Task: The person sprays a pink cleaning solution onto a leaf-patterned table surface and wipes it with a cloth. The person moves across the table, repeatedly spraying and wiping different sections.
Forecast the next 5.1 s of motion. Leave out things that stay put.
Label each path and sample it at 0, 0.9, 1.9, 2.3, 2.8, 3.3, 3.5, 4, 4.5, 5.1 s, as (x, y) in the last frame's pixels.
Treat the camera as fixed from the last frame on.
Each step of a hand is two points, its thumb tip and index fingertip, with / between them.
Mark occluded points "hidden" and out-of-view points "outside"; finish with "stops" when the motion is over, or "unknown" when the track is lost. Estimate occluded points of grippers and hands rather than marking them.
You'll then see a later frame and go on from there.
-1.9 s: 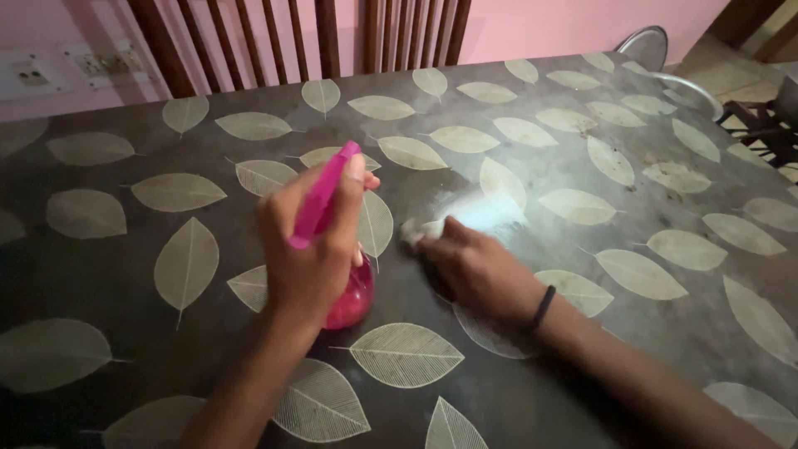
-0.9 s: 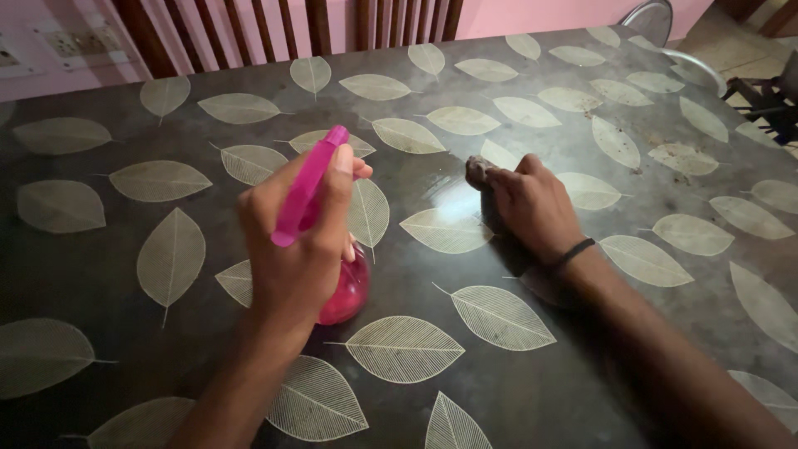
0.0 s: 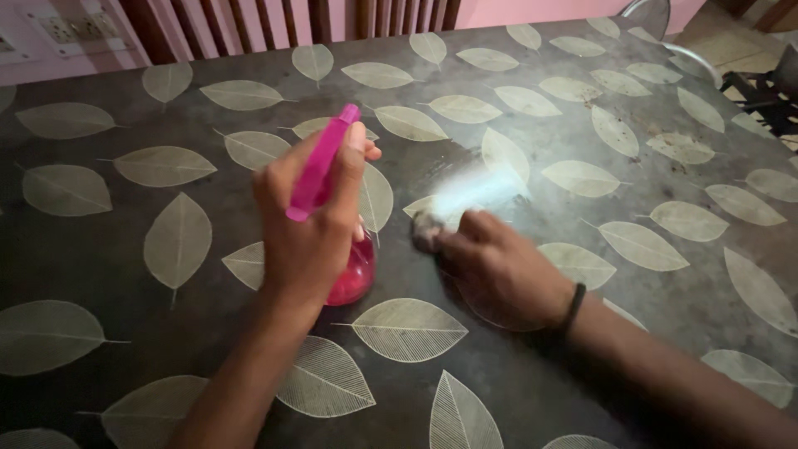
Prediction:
pink spray bottle: (338, 212) (336, 213) (335, 214) (335, 215) (333, 214) (335, 216) (334, 217) (334, 216) (332, 216) (195, 253)
small crumpled grey cloth: (428, 229) (480, 168) (413, 149) (477, 115) (428, 122) (412, 119) (406, 118) (353, 111) (391, 103) (386, 100)
left hand: (358, 135)/(377, 157) (358, 138)/(373, 153) (355, 143)/(373, 152) (359, 143)/(373, 150) (358, 143)/(373, 154) (359, 143)/(371, 144) (356, 145)/(370, 148) (356, 143)/(365, 142) (357, 145)/(363, 149) (234, 130)/(239, 183)
right hand: (459, 271)/(432, 249) (496, 181)/(486, 175) (427, 159)/(415, 152) (484, 123)/(482, 122) (451, 130)/(438, 123) (385, 144)/(378, 136) (418, 128)/(410, 123) (363, 141)/(365, 130) (386, 113)/(388, 106) (388, 109)/(387, 107)

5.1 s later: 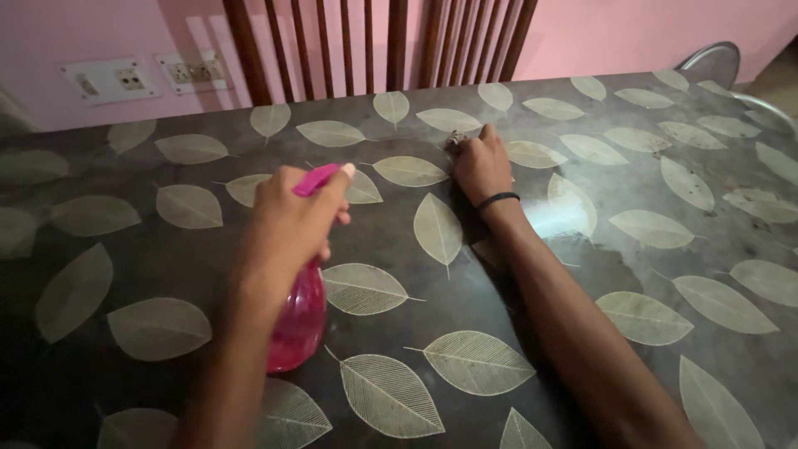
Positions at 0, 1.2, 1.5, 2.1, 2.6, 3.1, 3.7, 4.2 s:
pink spray bottle: (303, 268) (254, 210) (244, 202) (243, 199) stops
small crumpled grey cloth: (456, 142) (399, 153) (329, 169) (310, 165) (404, 127) (352, 147) (298, 174) (418, 134)
left hand: (348, 167)/(341, 211) (253, 131)/(274, 145) (235, 121)/(264, 144) (238, 121)/(265, 147) (242, 127)/(266, 148) (242, 124)/(269, 151) (236, 125)/(266, 146) (238, 124)/(265, 145)
right hand: (458, 151)/(456, 149) (402, 157)/(400, 150) (341, 181)/(328, 170) (327, 173)/(312, 167) (408, 135)/(410, 131) (362, 158)/(342, 146) (304, 185)/(289, 176) (416, 137)/(421, 137)

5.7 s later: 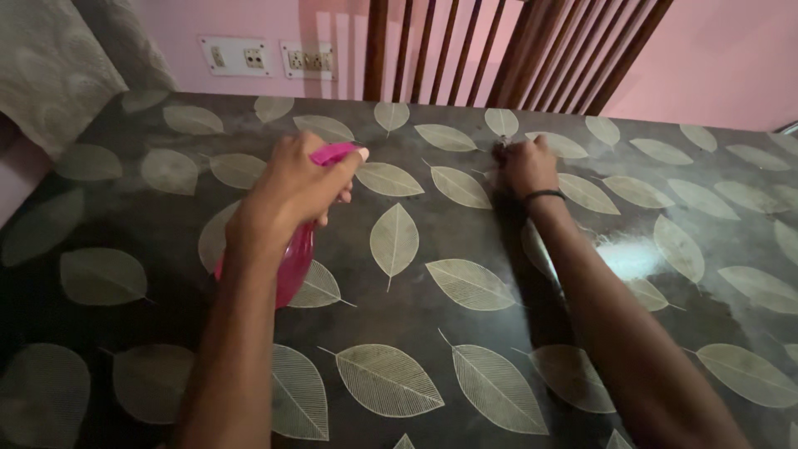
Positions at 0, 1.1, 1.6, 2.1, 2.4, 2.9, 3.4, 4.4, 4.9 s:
pink spray bottle: (287, 227) (309, 180) stops
small crumpled grey cloth: (501, 150) (363, 166) (464, 142) (345, 172) (464, 145) (345, 171) (469, 143) (373, 140) (438, 126)
left hand: (359, 151)/(346, 179) (320, 108)/(336, 131) (320, 110)/(336, 135) (321, 110)/(336, 137) (321, 109)/(340, 134) (322, 106)/(340, 134) (323, 108)/(340, 133) stops
right hand: (504, 154)/(504, 156) (376, 184)/(364, 170) (463, 146)/(466, 146) (361, 188)/(353, 180) (463, 151)/(466, 153) (360, 188)/(348, 181) (475, 149)/(472, 149) (379, 157)/(374, 153) (437, 128)/(439, 126)

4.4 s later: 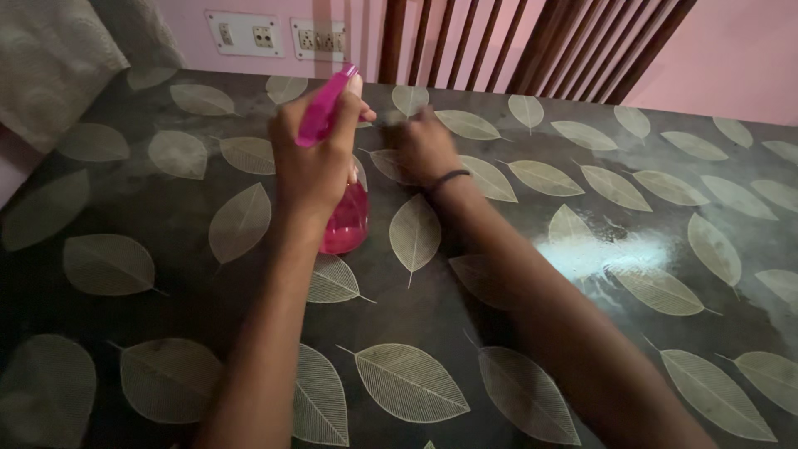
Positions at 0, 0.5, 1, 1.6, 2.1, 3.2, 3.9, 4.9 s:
pink spray bottle: (335, 165) (333, 164) (334, 166) (334, 167) (338, 167) (338, 167) (339, 167) (287, 250)
small crumpled grey cloth: (393, 126) (461, 112) (432, 143) (386, 191) (484, 132) (384, 156) (382, 179) (497, 180)
left hand: (354, 88)/(370, 116) (352, 85)/(369, 110) (351, 85)/(367, 115) (350, 89)/(365, 116) (355, 88)/(369, 120) (355, 89)/(368, 116) (353, 84)/(368, 120) (405, 210)/(371, 232)
right hand: (398, 144)/(393, 139) (460, 114)/(462, 112) (363, 170)/(341, 154) (421, 212)/(399, 199) (479, 147)/(479, 141) (405, 173)/(390, 159) (408, 197)/(389, 184) (517, 186)/(505, 180)

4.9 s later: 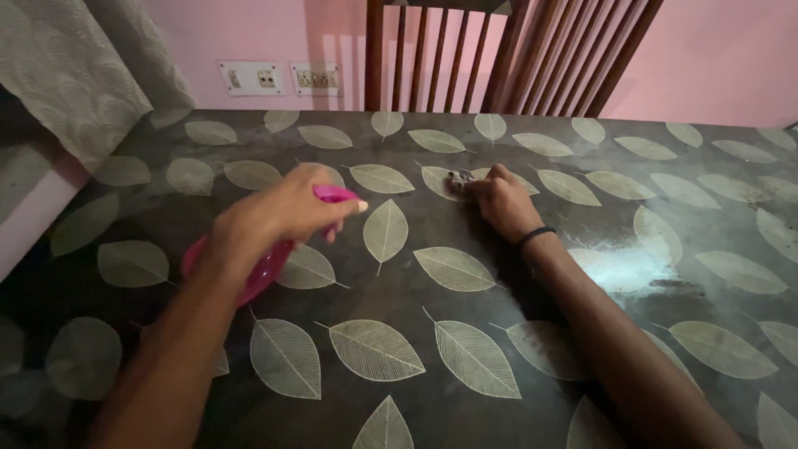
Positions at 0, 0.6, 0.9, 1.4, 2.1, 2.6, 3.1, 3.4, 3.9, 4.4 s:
pink spray bottle: (268, 239) (292, 198) (292, 194) (292, 192) (292, 193) (292, 193) (291, 193) (293, 194) (269, 222) (131, 314)
small crumpled grey cloth: (459, 185) (447, 188) (375, 240) (407, 188) (432, 165) (388, 186) (358, 232) (420, 198) (455, 180) (457, 181)
left hand: (363, 205)/(338, 226) (307, 126)/(325, 161) (299, 129)/(322, 154) (302, 129)/(324, 158) (303, 130)/(325, 157) (302, 128)/(323, 156) (300, 129)/(322, 157) (301, 129)/(324, 156) (318, 153)/(324, 182) (258, 249)/(218, 285)
right hand: (476, 189)/(466, 185) (459, 204)/(445, 195) (417, 253)/(385, 240) (418, 205)/(409, 197) (435, 173)/(431, 172) (406, 201)/(393, 193) (385, 257)/(368, 242) (441, 204)/(418, 200) (472, 188)/(462, 189) (475, 187)/(465, 185)

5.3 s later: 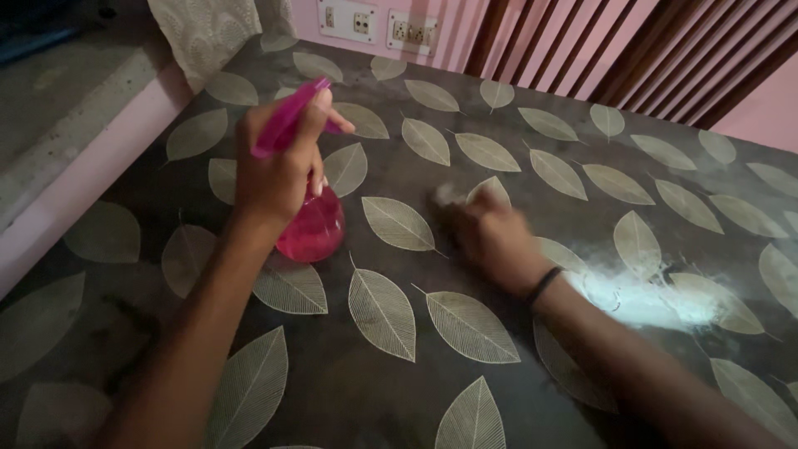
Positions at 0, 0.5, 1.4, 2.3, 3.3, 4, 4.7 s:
pink spray bottle: (302, 176) (302, 173) (303, 174) (302, 171) (304, 174) (291, 187) (164, 240)
small crumpled grey cloth: (445, 201) (467, 168) (448, 147) (355, 148) (385, 205) (391, 203) (411, 185)
left hand: (322, 95)/(343, 136) (320, 94)/(339, 133) (324, 97)/(345, 131) (326, 95)/(346, 127) (324, 95)/(346, 127) (337, 103)/(343, 140) (293, 187)/(260, 214)
right hand: (462, 231)/(455, 214) (486, 184)/(472, 173) (454, 160)/(447, 153) (377, 173)/(360, 156) (415, 225)/(395, 205) (419, 228)/(405, 208) (434, 202)/(417, 186)

